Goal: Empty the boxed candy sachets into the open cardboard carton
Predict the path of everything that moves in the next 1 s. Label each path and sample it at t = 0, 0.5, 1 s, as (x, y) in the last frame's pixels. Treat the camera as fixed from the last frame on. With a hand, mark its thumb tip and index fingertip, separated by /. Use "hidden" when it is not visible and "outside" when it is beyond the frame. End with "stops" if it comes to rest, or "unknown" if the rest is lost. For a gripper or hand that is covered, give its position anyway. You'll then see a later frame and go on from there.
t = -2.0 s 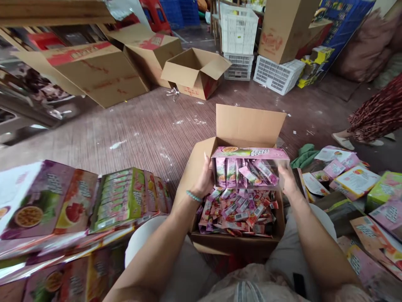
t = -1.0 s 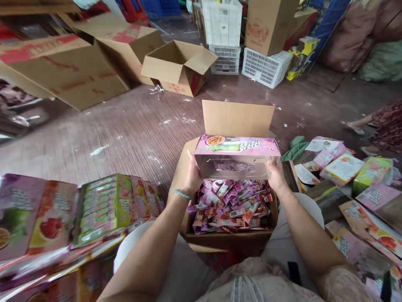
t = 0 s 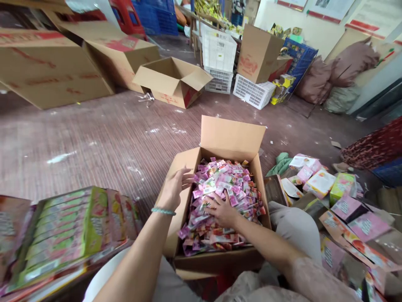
left hand: (191, 163)/(191, 170) (189, 163)/(190, 172) (150, 170)/(152, 176)
right hand: (214, 219)/(200, 212) (234, 173)/(231, 168) (237, 170)/(236, 169)

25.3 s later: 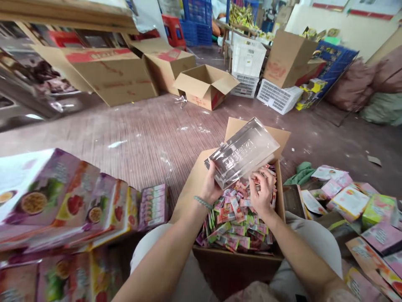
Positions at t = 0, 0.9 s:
orange-red candy display box: (243, 153) (228, 146)
left hand: (213, 157)/(227, 159) (197, 157)/(215, 157)
right hand: (253, 179)/(252, 175) (246, 175)/(245, 176)

